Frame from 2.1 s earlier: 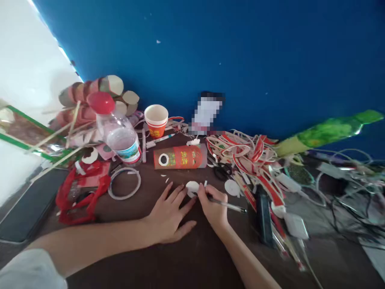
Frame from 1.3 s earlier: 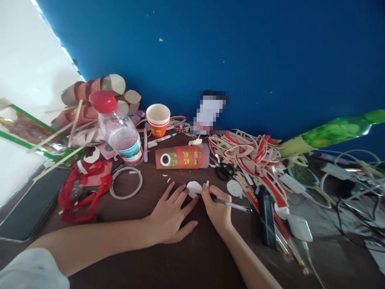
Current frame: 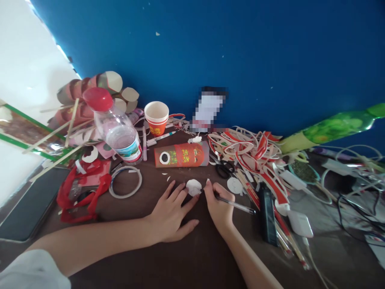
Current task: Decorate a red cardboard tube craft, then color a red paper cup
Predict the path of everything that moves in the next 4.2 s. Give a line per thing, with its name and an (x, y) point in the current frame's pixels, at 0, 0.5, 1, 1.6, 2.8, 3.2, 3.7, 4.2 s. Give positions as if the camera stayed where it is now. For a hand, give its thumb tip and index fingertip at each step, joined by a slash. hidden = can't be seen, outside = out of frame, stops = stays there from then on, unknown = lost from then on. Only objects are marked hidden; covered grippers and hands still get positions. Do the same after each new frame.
black and clear pen: (233, 204) (233, 204) (236, 205) (240, 206) (236, 205) (238, 206) (206, 191) (206, 191)
white paper disc: (194, 187) (193, 187) (193, 187) (194, 187) (193, 186) (194, 186) (193, 184) (190, 197)
left hand: (196, 222)/(199, 195) (196, 222)/(198, 196) (196, 221)/(198, 196) (196, 222)/(195, 194) (196, 222)/(191, 197) (195, 217)/(192, 193) (194, 216)/(193, 193) (185, 189)/(183, 196)
right hand: (207, 181)/(214, 200) (208, 181)/(214, 200) (211, 182)/(218, 201) (216, 182)/(213, 199) (209, 183)/(212, 203) (219, 183)/(217, 182) (201, 180)/(200, 182) (197, 192)/(198, 195)

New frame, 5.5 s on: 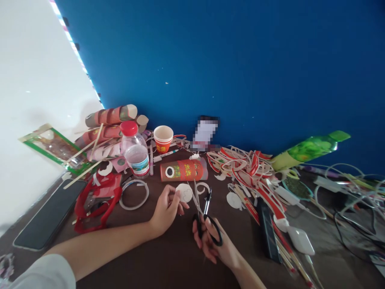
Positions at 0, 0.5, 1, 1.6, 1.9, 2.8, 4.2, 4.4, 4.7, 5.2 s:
left hand: (181, 188)/(178, 196) (183, 190)/(178, 197) (184, 191)/(177, 198) (183, 191)/(178, 198) (183, 191)/(178, 198) (182, 189)/(179, 196) (182, 187)/(182, 193) (178, 185)/(181, 189) (189, 194)/(187, 200) (188, 194)/(188, 200)
right hand: (205, 214)/(195, 228) (200, 214)/(194, 229) (200, 215)/(194, 229) (199, 214)/(194, 229) (197, 213)/(194, 230) (196, 213)/(195, 230) (198, 220)/(207, 232) (197, 218)/(205, 230) (198, 218)/(203, 231) (196, 218)/(200, 229)

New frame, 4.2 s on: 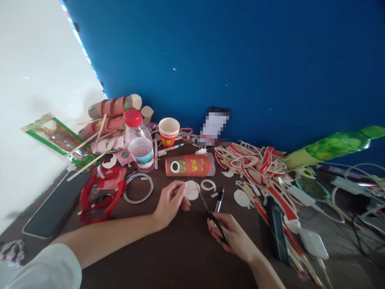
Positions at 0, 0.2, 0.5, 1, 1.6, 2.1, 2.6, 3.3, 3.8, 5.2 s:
left hand: (188, 183)/(188, 189) (184, 181)/(186, 185) (195, 190)/(193, 196) (195, 191)/(194, 197) (193, 190)/(192, 195) (191, 187)/(189, 197) (189, 185)/(187, 196) (187, 184)/(185, 197) (185, 182)/(184, 196) (189, 186)/(188, 197)
right hand: (205, 218)/(213, 230) (204, 215)/(211, 228) (205, 216)/(208, 228) (203, 215)/(206, 227) (202, 215)/(207, 227) (202, 214)/(207, 228) (202, 214)/(208, 229) (201, 216)/(210, 230) (201, 218)/(209, 232) (202, 222)/(206, 234)

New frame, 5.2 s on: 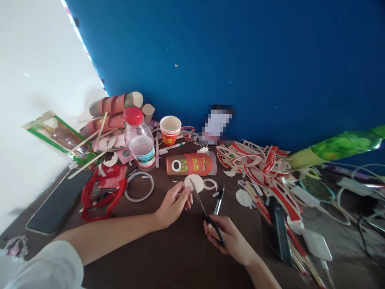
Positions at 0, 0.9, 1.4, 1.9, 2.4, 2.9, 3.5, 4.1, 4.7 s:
white paper disc: (194, 184) (197, 190) (199, 192) (199, 192) (201, 195) (200, 193) (199, 196) stops
left hand: (191, 185)/(189, 196) (190, 186)/(186, 200) (193, 188)/(187, 202) (193, 187)/(186, 202) (196, 193)/(194, 208) (199, 196)/(190, 208) (203, 204)/(192, 218) (201, 201)/(195, 215) (201, 200)/(195, 213)
right hand: (203, 221)/(207, 234) (205, 226)/(208, 238) (209, 224)/(207, 236) (205, 224)/(211, 237) (209, 225)/(206, 235) (214, 225)/(206, 233) (215, 228)/(206, 235) (214, 227)/(209, 236) (211, 225)/(208, 235)

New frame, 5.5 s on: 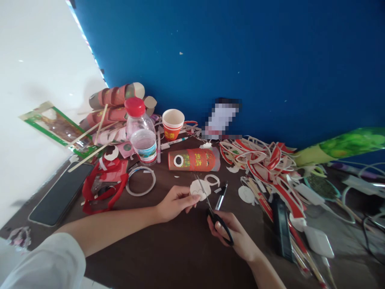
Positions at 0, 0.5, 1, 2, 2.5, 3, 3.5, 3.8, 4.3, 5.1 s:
left hand: (204, 194)/(193, 207) (202, 194)/(190, 206) (201, 193)/(191, 204) (198, 191)/(189, 202) (196, 190)/(187, 201) (196, 192)/(188, 202) (197, 192)/(189, 203) (196, 190)/(186, 201) (202, 193)/(191, 201) (197, 185)/(190, 197)

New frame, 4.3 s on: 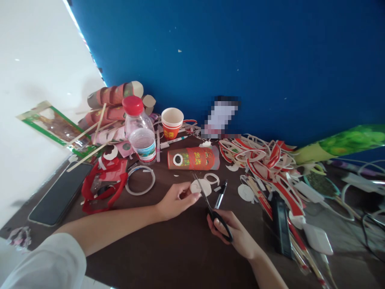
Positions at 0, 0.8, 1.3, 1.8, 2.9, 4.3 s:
white paper disc: (201, 189) (201, 188) (201, 189) (200, 189) (206, 197) (208, 195)
left hand: (201, 191)/(190, 200) (197, 183)/(190, 196) (194, 181)/(188, 196) (193, 180)/(187, 195) (200, 189)/(193, 206) (204, 198)/(200, 213)

